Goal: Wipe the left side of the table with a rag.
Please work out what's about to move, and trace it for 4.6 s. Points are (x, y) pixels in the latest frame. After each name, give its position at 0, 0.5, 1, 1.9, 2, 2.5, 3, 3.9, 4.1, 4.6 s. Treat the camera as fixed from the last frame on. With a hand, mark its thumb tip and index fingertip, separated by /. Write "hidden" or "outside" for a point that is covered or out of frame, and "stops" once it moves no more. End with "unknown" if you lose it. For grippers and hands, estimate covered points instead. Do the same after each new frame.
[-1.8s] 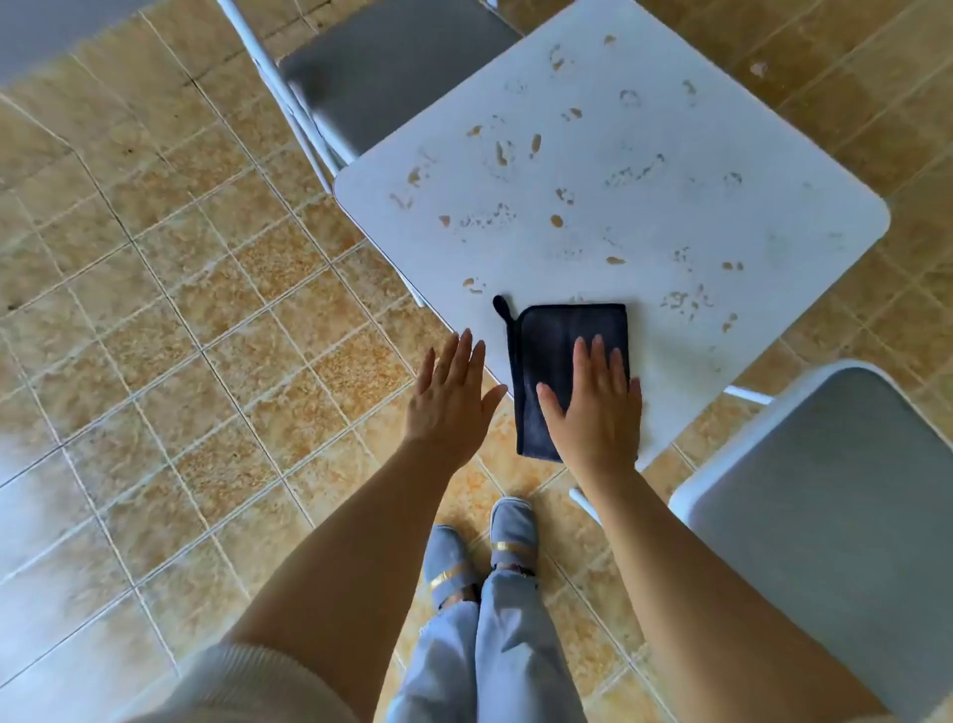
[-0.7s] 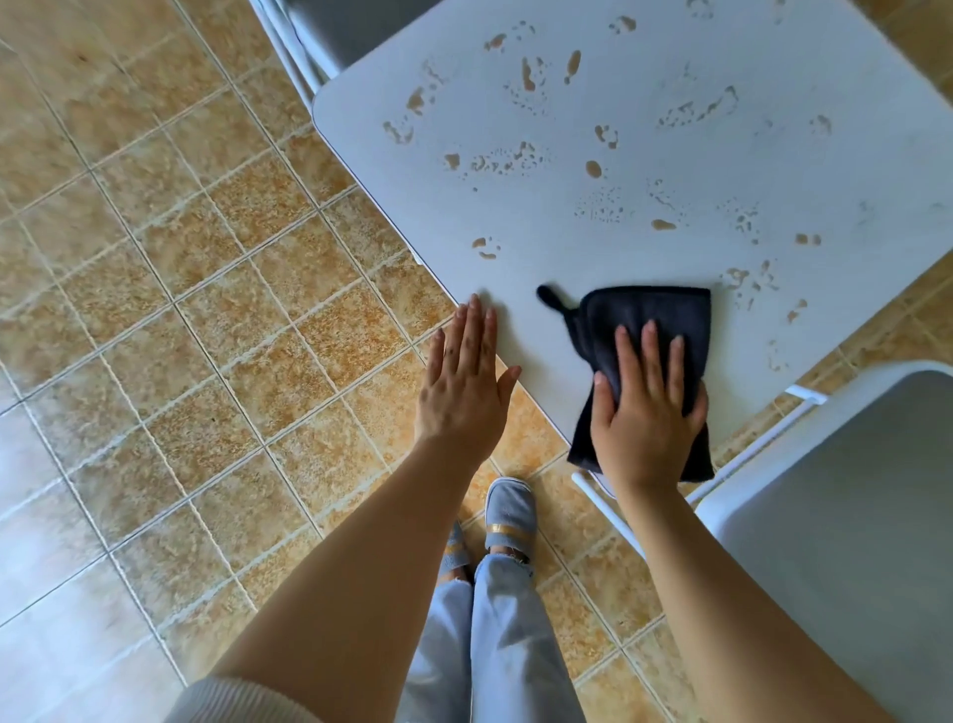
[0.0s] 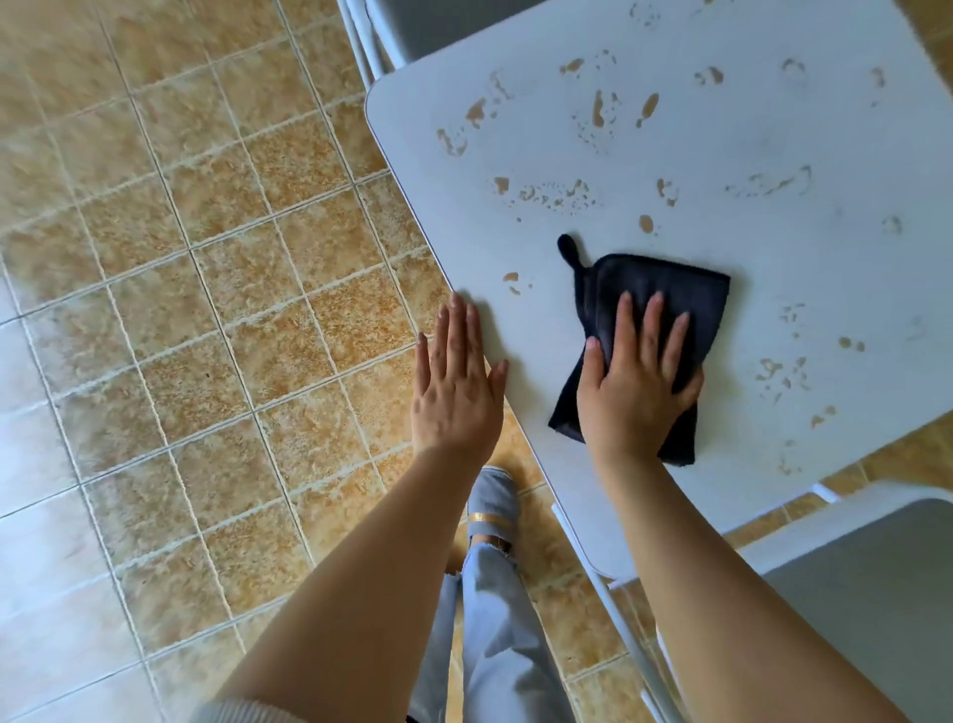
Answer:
dark navy rag with loop: (643, 355) (629, 340) (619, 344) (594, 239) (546, 225) (614, 278) (573, 289) (615, 206) (631, 119) (605, 173)
left hand: (495, 356)/(459, 304) (487, 347)/(452, 296) (464, 286)/(429, 236) (450, 255)/(422, 203) (445, 252)/(420, 202) (437, 250)/(416, 198) (437, 212)/(399, 165) (436, 200)/(401, 152) stops
right hand: (599, 340)/(631, 301) (588, 327)/(613, 284) (582, 342)/(605, 298) (542, 228)/(575, 193) (507, 219)/(536, 181) (576, 258)/(611, 225) (536, 298)/(556, 250) (580, 205)/(600, 161) (580, 113)/(609, 71) (570, 180)/(582, 138)

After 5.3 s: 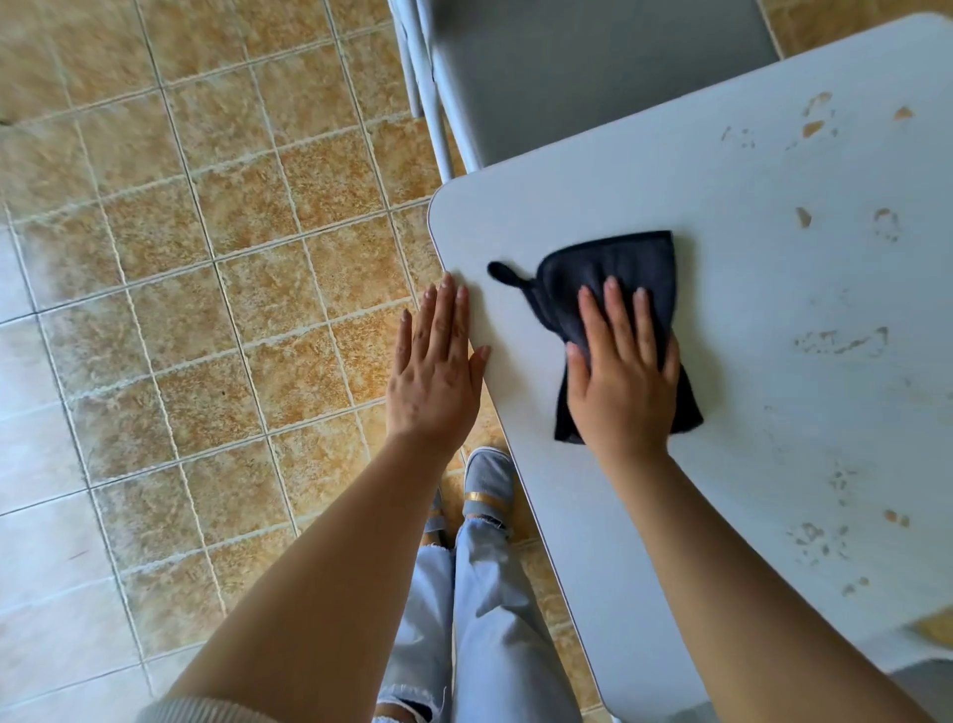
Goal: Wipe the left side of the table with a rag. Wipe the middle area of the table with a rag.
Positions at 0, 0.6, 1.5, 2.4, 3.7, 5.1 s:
dark navy rag with loop: (616, 334) (541, 346) (645, 466) (645, 237) (636, 392) (845, 373)
left hand: (477, 344)/(450, 289) (462, 351)/(430, 296) (498, 370)/(473, 312) (490, 331)/(469, 265) (510, 368)/(487, 305) (672, 289)/(666, 228)
right hand: (585, 335)/(603, 288) (510, 365)/(526, 314) (609, 462)/(640, 419) (598, 235)/(624, 184) (598, 391)/(621, 346) (808, 354)/(852, 327)

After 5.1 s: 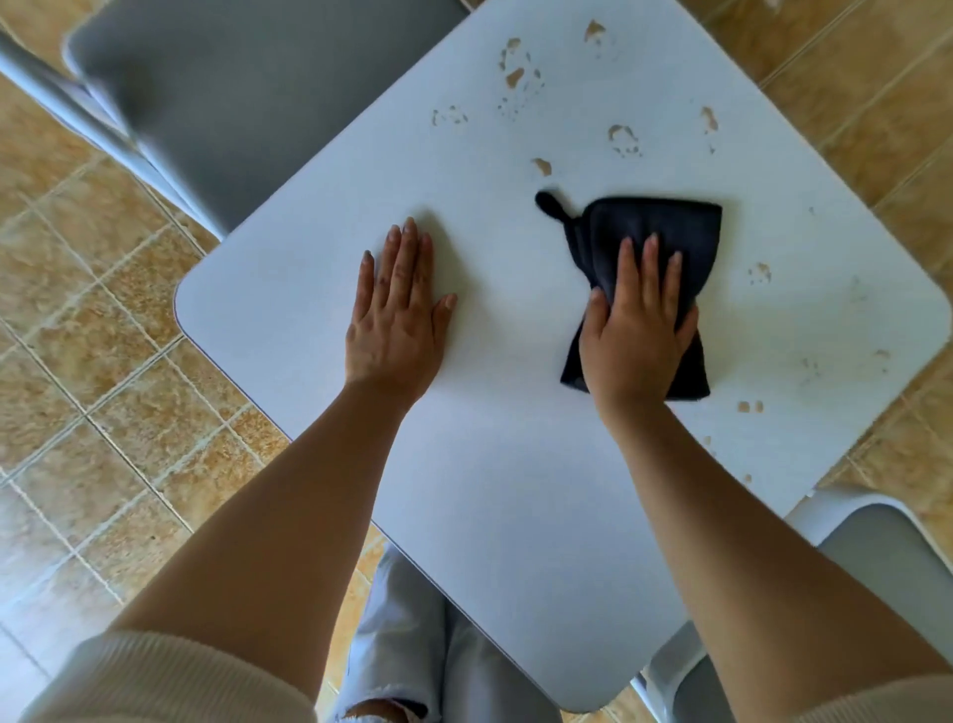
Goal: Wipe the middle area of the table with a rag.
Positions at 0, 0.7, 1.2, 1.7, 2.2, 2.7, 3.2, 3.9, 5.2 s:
dark navy rag with loop: (643, 295) (650, 281) (541, 221) (643, 202) (583, 273) (616, 183) (687, 245) (640, 213) (521, 109)
left hand: (440, 290)/(411, 234) (440, 230)/(413, 173) (431, 226)/(402, 174) (433, 226)/(403, 172) (436, 219)/(401, 171) (438, 221)/(405, 170) (437, 220)/(407, 167) (436, 219)/(406, 166) (433, 221)/(399, 173)
right hand: (603, 292)/(633, 249) (611, 269)/(641, 227) (507, 230)/(516, 185) (597, 199)/(624, 156) (553, 282)/(559, 238) (569, 184)/(595, 142) (650, 247)/(674, 202) (613, 213)/(626, 169) (481, 128)/(483, 83)

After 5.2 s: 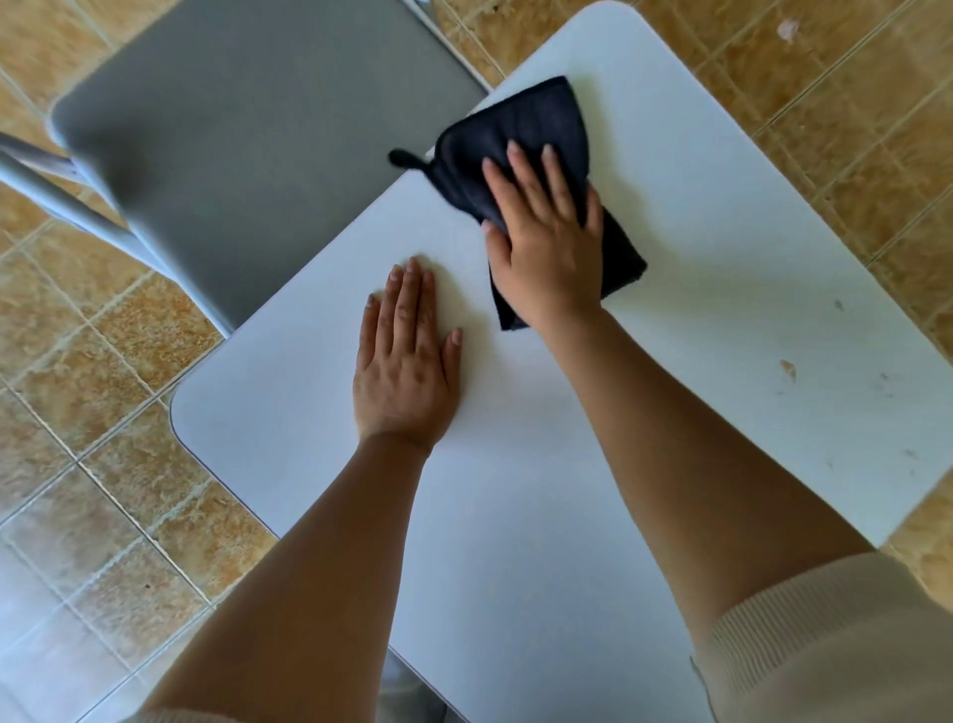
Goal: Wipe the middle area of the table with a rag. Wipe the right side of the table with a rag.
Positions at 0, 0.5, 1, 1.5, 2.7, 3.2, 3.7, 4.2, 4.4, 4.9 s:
dark navy rag with loop: (536, 201) (569, 266) (565, 353) (482, 320) (570, 339) (457, 452) (402, 378) (492, 494) (406, 445) (444, 618)
left hand: (443, 325)/(407, 273) (380, 385)/(338, 335) (375, 384)/(339, 334) (374, 386)/(335, 336) (342, 462)/(301, 414) (313, 511)/(263, 465) (294, 533)/(243, 489) (275, 598)/(227, 540) (260, 625)/(208, 566) (328, 646)/(287, 574)
right hand: (494, 221)/(496, 172) (511, 271)/(528, 218) (529, 359)/(537, 310) (454, 343)/(457, 293) (516, 339)/(531, 285) (431, 476)/(416, 426) (357, 414)/(353, 357) (453, 507)/(457, 453) (363, 463)/(362, 407) (431, 638)/(415, 587)

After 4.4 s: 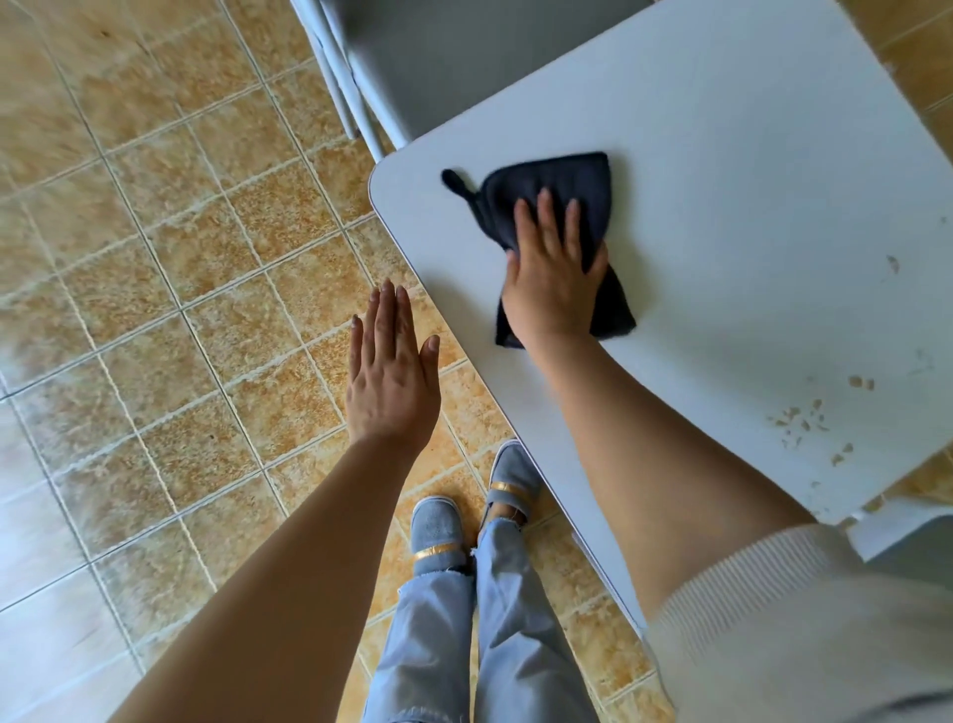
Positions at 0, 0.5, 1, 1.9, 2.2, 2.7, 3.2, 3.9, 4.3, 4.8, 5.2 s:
dark navy rag with loop: (555, 247) (562, 395) (628, 457) (746, 503) (852, 482) (798, 471) (840, 374) (870, 343) (924, 420) (867, 315) (952, 347)
left hand: (429, 334)/(391, 287) (477, 370)/(446, 316) (568, 399)/(536, 341) (712, 418)/(687, 360) (710, 416)/(696, 361) (709, 414)/(690, 358) (739, 378)/(714, 325) (765, 319)/(747, 267) (767, 317)/(749, 265) (765, 317)/(746, 264) (772, 304)/(750, 257)
right hand: (517, 254)/(526, 207) (546, 411)/(542, 364) (597, 466)/(606, 421) (715, 511)/(729, 468) (818, 480)/(847, 440) (772, 477)/(793, 434) (797, 374)/(824, 335) (827, 341)/(853, 306) (899, 408)/(933, 374) (832, 316)/(846, 281) (914, 333)/(951, 302)

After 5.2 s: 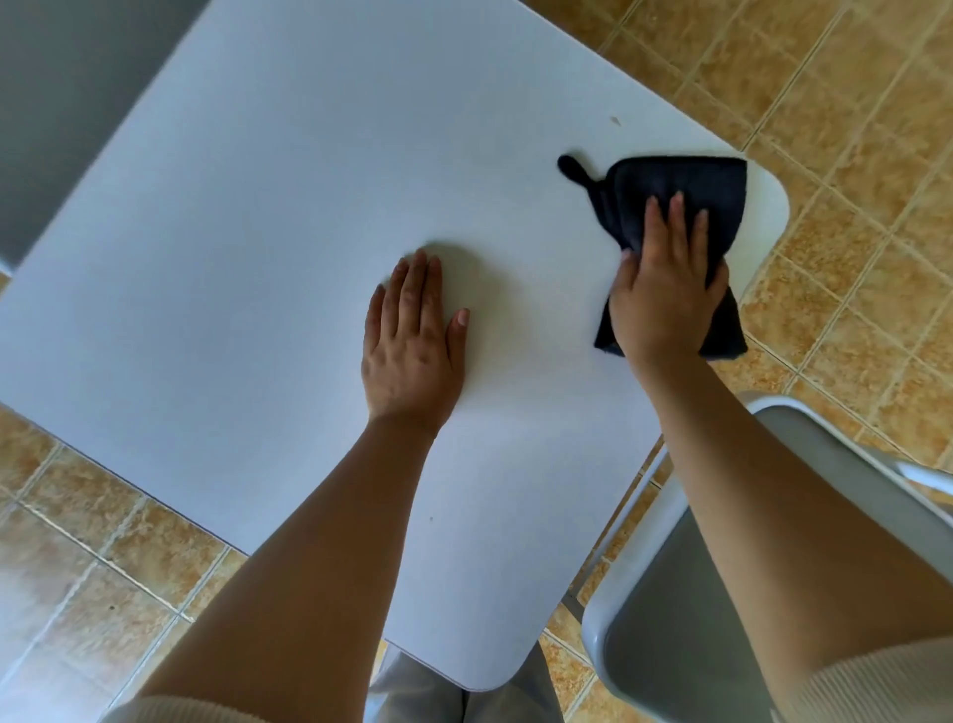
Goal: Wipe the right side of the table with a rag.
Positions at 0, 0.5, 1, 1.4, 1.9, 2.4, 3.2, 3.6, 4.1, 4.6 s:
dark navy rag with loop: (672, 255) (605, 287) (556, 141) (643, 199) (517, 212) (519, 286) (451, 252) (520, 337) (382, 331) (441, 301)
left hand: (452, 307)/(417, 261) (435, 272)/(397, 224) (436, 271)/(395, 223) (434, 270)/(396, 222) (419, 266)/(374, 223) (347, 380)/(308, 335) (338, 409)/(298, 365) (335, 409)/(290, 368) (301, 448)/(245, 410) (293, 465)/(242, 425)
right hand: (631, 257)/(655, 207) (581, 296)/(585, 246) (516, 157)/(518, 108) (602, 206)/(618, 156) (497, 241)/(485, 197) (476, 302)/(479, 252) (414, 273)/(409, 223) (488, 351)/(486, 302) (354, 364)/(342, 315) (399, 318)/(397, 263)

